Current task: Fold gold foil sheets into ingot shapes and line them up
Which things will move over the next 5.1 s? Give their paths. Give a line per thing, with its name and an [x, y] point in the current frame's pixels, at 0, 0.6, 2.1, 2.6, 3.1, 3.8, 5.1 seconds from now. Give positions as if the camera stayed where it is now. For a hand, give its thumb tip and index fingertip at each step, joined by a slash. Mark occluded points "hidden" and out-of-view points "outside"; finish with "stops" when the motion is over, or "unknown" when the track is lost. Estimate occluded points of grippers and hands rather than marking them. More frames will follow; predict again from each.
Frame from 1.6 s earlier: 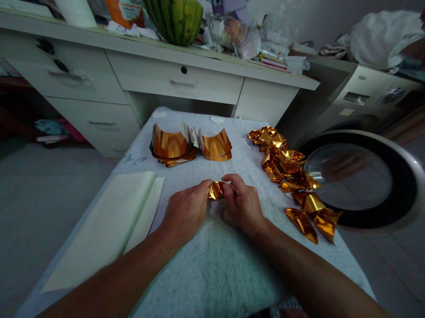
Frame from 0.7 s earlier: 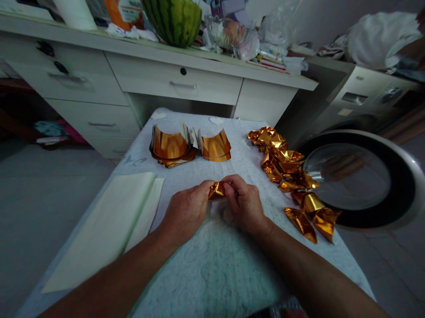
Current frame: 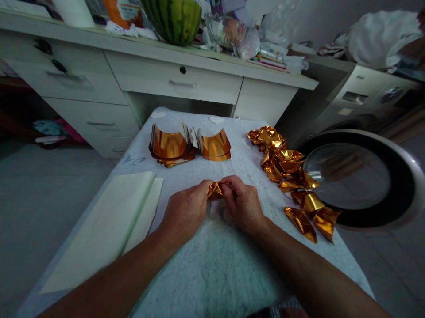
gold foil ingot: [215, 190] [214, 189] [215, 187] [224, 173] [291, 145] hidden hidden
gold foil sheet: [214, 144] [214, 144] [214, 144] [214, 144] [214, 144] [214, 144] [223, 136]
left hand: [206, 191]/[214, 188] [206, 188]/[212, 185] [202, 189]/[211, 182] [209, 184]/[206, 171] [211, 187]/[208, 176] [208, 191]/[209, 180] [208, 196]/[213, 194]
right hand: [224, 186]/[219, 187] [224, 187]/[219, 187] [227, 186]/[223, 180] [240, 180]/[236, 179] [273, 160]/[281, 150] [245, 174]/[240, 169] [243, 143]/[238, 148]

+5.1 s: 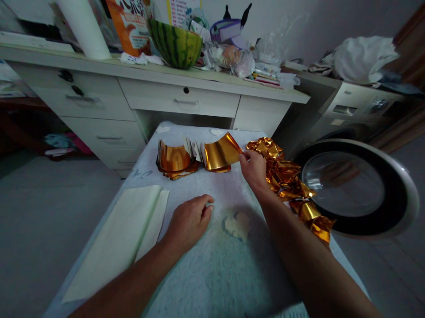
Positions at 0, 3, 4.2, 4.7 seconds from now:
gold foil sheet: [223, 150] [212, 201] [218, 209] [217, 213]
left hand: [210, 207]/[215, 205] [175, 160]/[170, 157] [206, 212]/[210, 201] [203, 209]/[208, 200]
right hand: [241, 155]/[238, 160] [229, 209]/[224, 210] [230, 209]/[228, 211] [229, 206]/[227, 187]

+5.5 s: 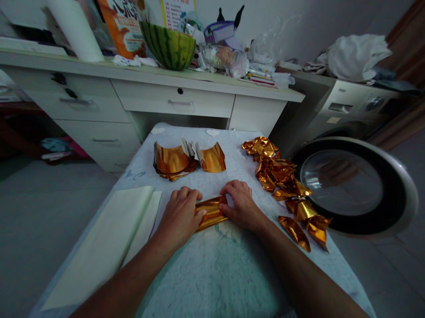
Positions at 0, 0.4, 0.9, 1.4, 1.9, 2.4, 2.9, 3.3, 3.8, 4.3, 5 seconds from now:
gold foil sheet: [211, 213] [212, 212] [210, 202] stops
left hand: [201, 210]/[202, 202] [203, 206]/[203, 208] [202, 190]/[200, 192] [200, 190]/[198, 191] [201, 191]/[200, 193] stops
right hand: [222, 206]/[220, 196] [225, 202]/[221, 192] [222, 194]/[224, 196] [223, 193]/[225, 196] [223, 195]/[224, 195] [222, 193]/[223, 195] [223, 193]/[223, 196] stops

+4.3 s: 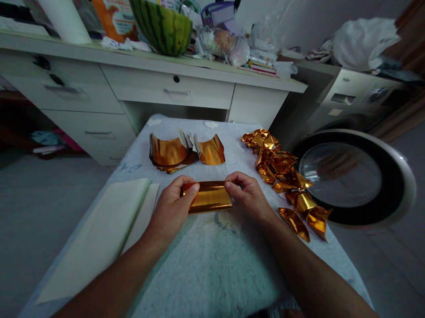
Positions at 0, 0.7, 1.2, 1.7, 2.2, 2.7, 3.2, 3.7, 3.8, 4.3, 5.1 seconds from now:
gold foil sheet: [210, 196] [210, 195] [213, 203] [211, 203] [214, 202] [212, 204] [209, 202] [202, 206] [202, 206] [206, 206] [209, 205]
left hand: [198, 183]/[198, 188] [198, 185]/[198, 188] [200, 195]/[199, 199] [198, 196]/[197, 190] [207, 204]/[208, 205] [205, 209]/[213, 201] [197, 218]/[211, 204] [176, 241]/[195, 225] [175, 242]/[195, 228] [174, 239]/[194, 228] [179, 238]/[200, 227]
right hand: [225, 184]/[226, 188] [225, 183]/[226, 187] [226, 189]/[224, 192] [224, 191]/[223, 193] [224, 191]/[225, 187] [222, 193]/[212, 193] [219, 199]/[211, 196] [207, 213]/[209, 201] [200, 218]/[208, 201] [213, 217]/[211, 196] [235, 211]/[229, 184]

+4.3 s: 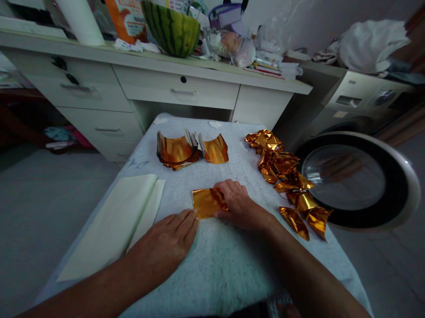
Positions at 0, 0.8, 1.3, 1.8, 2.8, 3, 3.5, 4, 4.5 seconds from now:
left hand: [179, 231]/[198, 222] [183, 231]/[203, 222] [182, 232]/[202, 221] [193, 225]/[196, 232] [208, 216]/[211, 215] [209, 219]/[212, 209] [205, 210]/[207, 214] stops
right hand: [216, 213]/[214, 193] [237, 209]/[231, 182] [212, 216]/[209, 213] [212, 212]/[208, 206] [227, 219]/[223, 208] [222, 215]/[221, 210] [226, 211]/[224, 210] [227, 208]/[225, 208] [226, 203]/[226, 204]

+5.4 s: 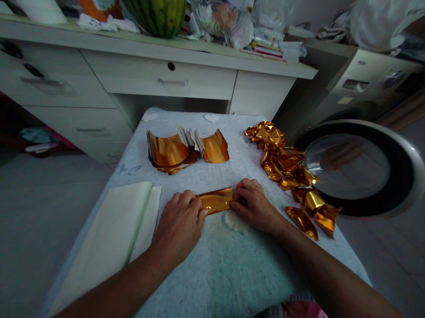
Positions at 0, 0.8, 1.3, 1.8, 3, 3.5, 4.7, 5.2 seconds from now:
left hand: [205, 209]/[201, 214] [203, 209]/[201, 214] [203, 209]/[201, 214] [203, 209]/[201, 213] [203, 216]/[214, 212] [203, 229]/[216, 215] [196, 236]/[203, 220] [197, 236]/[204, 222]
right hand: [231, 203]/[235, 205] [231, 203]/[235, 205] [228, 208]/[234, 200] [229, 203]/[232, 201] [230, 202]/[235, 198] [229, 205]/[224, 209] [209, 211]/[216, 203] [214, 210]/[215, 202]

